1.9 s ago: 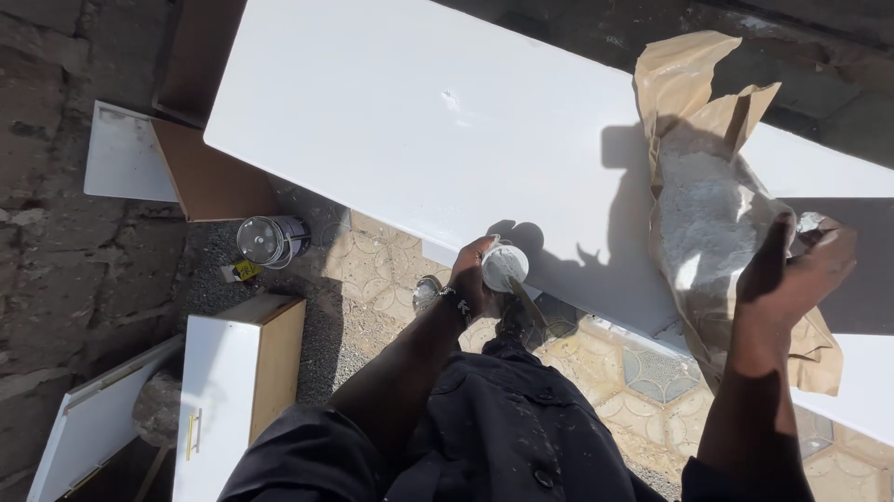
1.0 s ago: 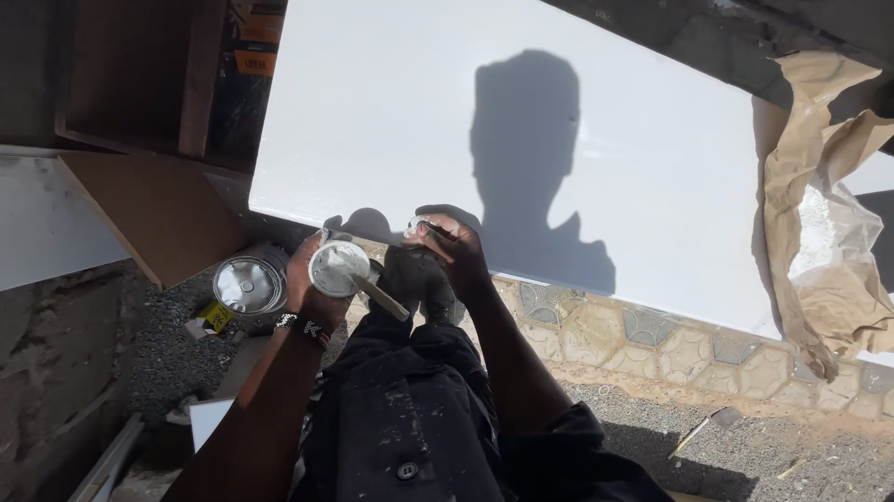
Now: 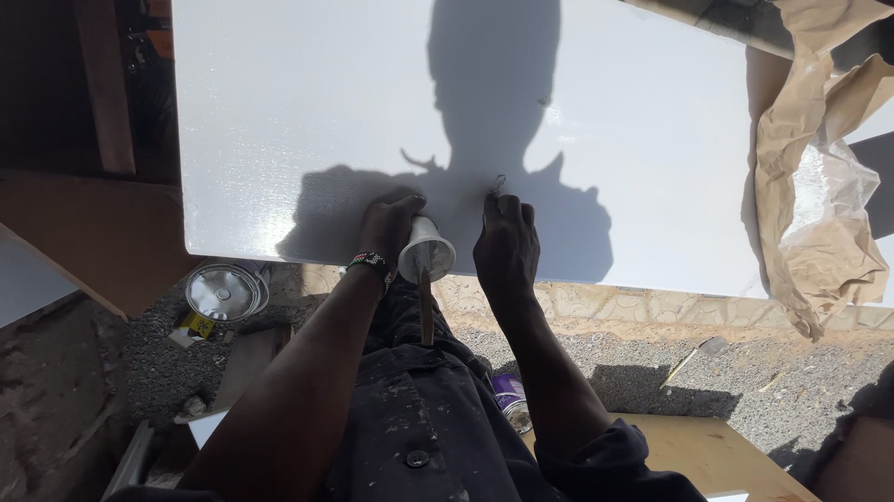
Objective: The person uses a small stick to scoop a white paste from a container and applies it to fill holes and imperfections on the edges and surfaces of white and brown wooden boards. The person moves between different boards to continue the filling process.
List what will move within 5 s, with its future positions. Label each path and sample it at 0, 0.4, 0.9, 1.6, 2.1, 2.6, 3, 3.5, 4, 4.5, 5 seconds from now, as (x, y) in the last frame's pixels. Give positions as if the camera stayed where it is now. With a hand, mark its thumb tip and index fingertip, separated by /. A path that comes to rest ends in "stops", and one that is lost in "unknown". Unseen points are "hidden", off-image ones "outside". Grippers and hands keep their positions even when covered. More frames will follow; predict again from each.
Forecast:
small white plastic cup of paste: (426, 252) (421, 251) (420, 249) (390, 242) (292, 231) (272, 133) (322, 130) (463, 106) (535, 106) (517, 109) (536, 96)
flat wooden stick: (426, 303) (420, 301) (419, 300) (407, 289) (334, 273) (307, 192) (347, 189) (464, 165) (516, 162) (499, 166) (517, 150)
small lump of white filler putty: (497, 185) (504, 184) (498, 180) (496, 180) (396, 152) (346, 93) outside (590, 17) (652, 11) (637, 16) (667, 40)
left hand: (432, 196)/(429, 209) (429, 199)/(429, 202) (430, 197)/(427, 209) (396, 198)/(405, 197) (261, 186)/(275, 178) (239, 73)/(249, 72) (289, 62)/(296, 58) (481, 47)/(484, 41) (534, 59)/(528, 64) (526, 75)/(526, 61) (555, 37)/(541, 36)
right hand: (488, 221)/(489, 198) (504, 194)/(510, 185) (492, 196)/(499, 183) (490, 187)/(492, 185) (391, 157)/(395, 161) (347, 100)/(351, 99) (317, 10)/(327, 6) (594, 15)/(580, 20) (648, 17)/(648, 12) (648, 46)/(645, 45) (660, 45)/(661, 45)

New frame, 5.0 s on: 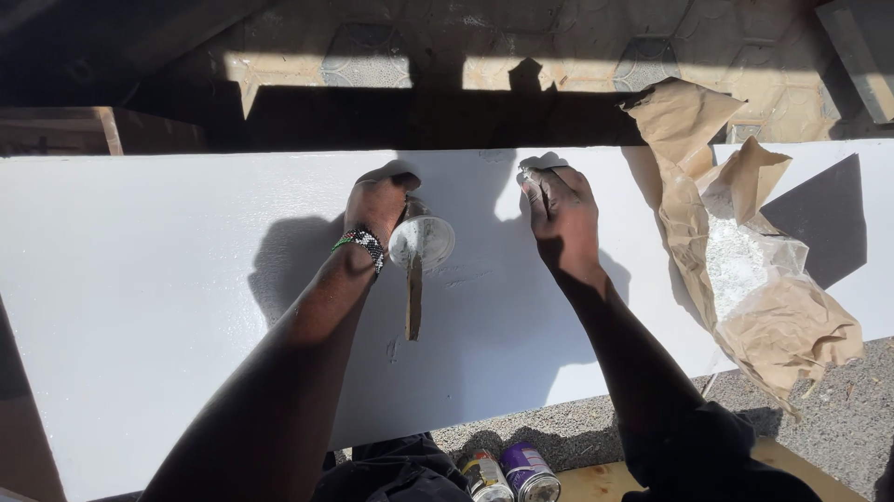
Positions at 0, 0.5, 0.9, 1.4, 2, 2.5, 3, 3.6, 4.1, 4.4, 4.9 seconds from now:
small white plastic cup of paste: (420, 238) (404, 239) (514, 347) (501, 337) (482, 339) (236, 349) (133, 320) (134, 329) (179, 306) (190, 293) (186, 294)
flat wooden stick: (413, 297) (404, 299) (495, 402) (481, 387) (476, 396) (278, 393) (194, 352) (192, 358) (231, 351) (246, 325) (244, 324)
small lump of white filler putty: (525, 176) (501, 260) (632, 238) (626, 245) (561, 319) (405, 330) (168, 340) (169, 286) (90, 150) (59, 151) (103, 143)
left hand: (421, 186)/(414, 179) (414, 182)/(417, 177) (513, 291)/(510, 301) (501, 305)/(504, 301) (506, 294)/(501, 312) (229, 303)/(234, 292) (117, 272)/(152, 274) (101, 277)/(145, 278) (135, 257)/(156, 245) (127, 251)/(153, 237) (122, 250)/(151, 242)
right hand: (519, 183)/(522, 180) (491, 259)/(490, 262) (626, 247)/(627, 238) (627, 276)/(613, 259) (558, 321)/(558, 319) (394, 336)/(395, 338) (164, 354)/(172, 343) (159, 292)/(183, 276) (74, 167)/(105, 151) (75, 154)/(61, 158) (142, 153)/(128, 160)

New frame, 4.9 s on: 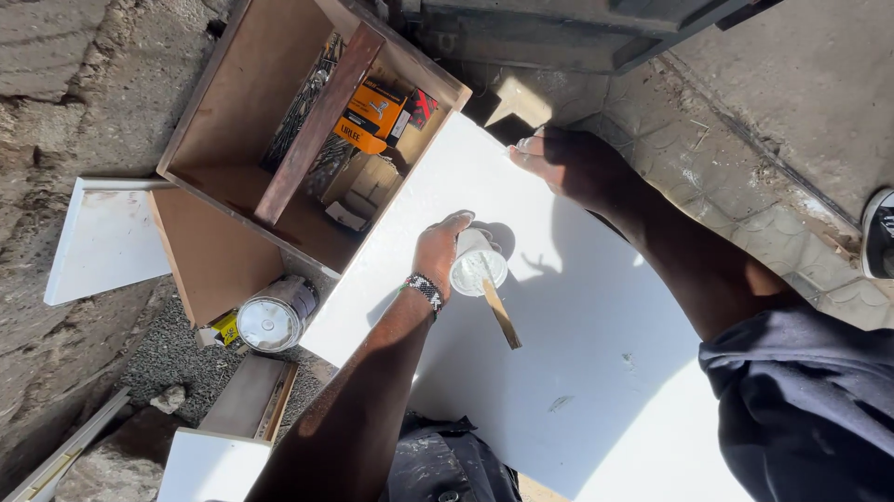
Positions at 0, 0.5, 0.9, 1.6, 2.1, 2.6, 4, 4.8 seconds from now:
small white plastic cup of paste: (478, 265) (485, 261) (486, 255) (486, 259) (468, 282) (369, 364) (293, 415) (295, 420)
flat wooden stick: (501, 314) (508, 308) (510, 303) (507, 308) (500, 326) (407, 400) (327, 451) (332, 453)
small lump of white filler putty: (520, 145) (549, 170) (509, 138) (559, 181) (518, 222) (416, 289) (320, 349) (324, 361)
left hand: (475, 214)/(478, 214) (485, 211)/(482, 217) (491, 208)/(486, 214) (480, 211)/(477, 208) (448, 238)/(454, 230) (338, 318)/(367, 326) (268, 383)/(280, 390) (270, 391)/(284, 395)
right hand: (535, 167)/(521, 164) (553, 173)/(554, 171) (523, 157)/(515, 155) (540, 181)/(554, 182) (508, 234)/(514, 230) (413, 293)/(418, 284) (320, 355)/(322, 344) (324, 363)/(324, 354)

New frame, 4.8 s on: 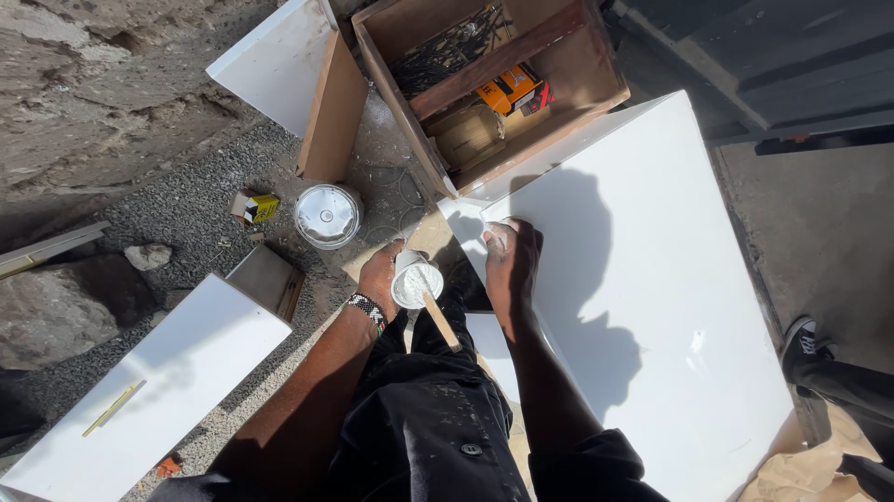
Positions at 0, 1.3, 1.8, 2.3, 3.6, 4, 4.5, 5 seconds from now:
small white plastic cup of paste: (416, 282) (400, 276) (358, 282) (329, 368) outside outside (116, 492) (135, 478)
flat wooden stick: (441, 322) (435, 306) (407, 293) (330, 333) outside outside (98, 475) (114, 460)
small lump of white filler putty: (490, 231) (462, 249) hidden hidden outside outside (46, 474) (60, 463)
left hand: (406, 246)/(414, 256) (377, 247)/(399, 258) (341, 260)/(357, 274) (295, 380)/(312, 366) outside outside outside/(109, 481) (113, 491)/(130, 470)
right hand: (491, 233)/(492, 226) (454, 255)/(460, 252) (401, 320)/(409, 310) (331, 437)/(354, 435) outside outside (46, 478)/(42, 470) (68, 467)/(68, 460)

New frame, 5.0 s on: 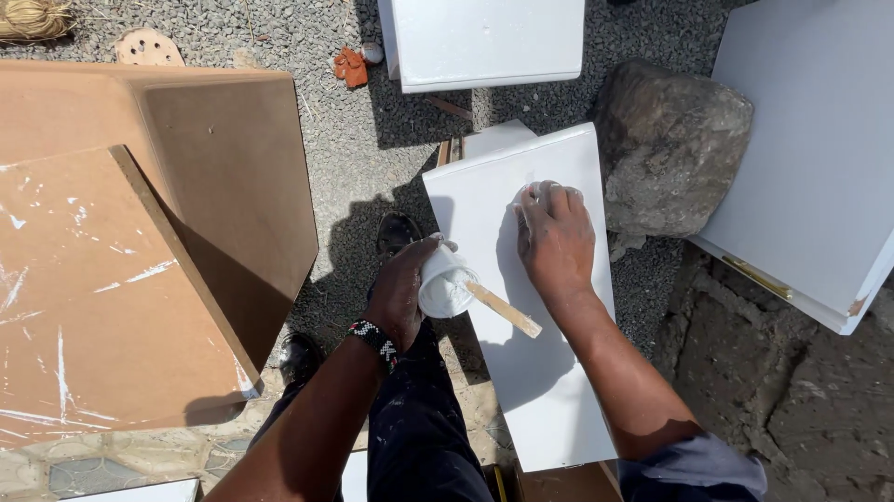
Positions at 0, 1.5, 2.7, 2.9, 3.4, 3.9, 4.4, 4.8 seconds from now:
small white plastic cup of paste: (447, 284) (318, 415) (224, 410) (150, 415) (137, 425) (136, 422) (157, 409) (99, 415)
flat wooden stick: (503, 308) (381, 447) (272, 432) (209, 420) (203, 446) (204, 442) (226, 431) (174, 418)
small lump of white filler putty: (528, 194) hidden (351, 290) (236, 310) (205, 289) (228, 311) (204, 294) (252, 372)
small brown board with white paint streaks: (84, 296) (319, 223) (473, 278) stops
left hand: (440, 238)/(446, 241) (302, 354)/(331, 355) (223, 359)/(249, 359) (137, 369)/(170, 364) (109, 387)/(143, 378) (113, 377)/(138, 377) (126, 370)/(159, 361) (81, 367)/(104, 362)
right hand: (518, 209)/(523, 201) (476, 308)/(500, 250) (354, 307)/(358, 291) (238, 321)/(244, 302) (224, 319)/(202, 296) (223, 316)/(232, 308) (221, 324)/(202, 301) (251, 375)/(253, 372)

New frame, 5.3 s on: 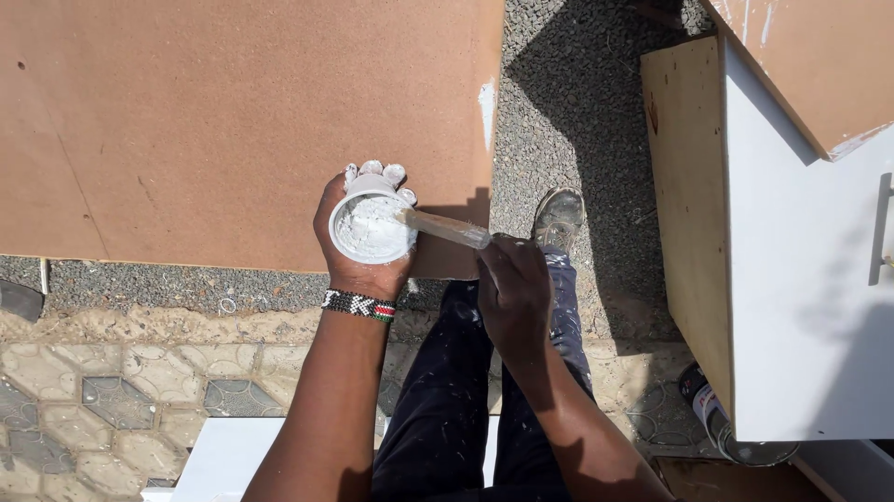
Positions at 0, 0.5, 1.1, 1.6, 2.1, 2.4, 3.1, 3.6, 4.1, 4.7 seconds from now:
small white plastic cup of paste: (373, 222) (373, 219) (374, 223) (380, 219) (464, 232) (547, 248) (565, 292) (580, 240) (503, 60) outside
flat wooden stick: (446, 229) (443, 221) (441, 226) (447, 222) (536, 245) (609, 232) (617, 288) (630, 245) (544, 81) outside
small lump of white filler putty: hidden hidden (498, 266) (477, 250) (545, 269) (568, 268) (615, 267) (643, 266) (643, 194) outside
left hand: (348, 165)/(366, 164) (347, 165)/(366, 165) (352, 163)/(370, 165) (358, 165)/(375, 168) (437, 178)/(464, 177) (538, 209)/(540, 217) (570, 253)/(578, 267) (567, 209)/(583, 211) (471, 28)/(511, 24) outside
right hand: (481, 252)/(479, 247) (496, 280)/(493, 266) (494, 268)/(498, 257) (485, 280)/(476, 261) (540, 284)/(543, 271) (588, 251)/(597, 239) (590, 306)/(583, 300) (636, 281)/(631, 263) (650, 204)/(631, 184) outside

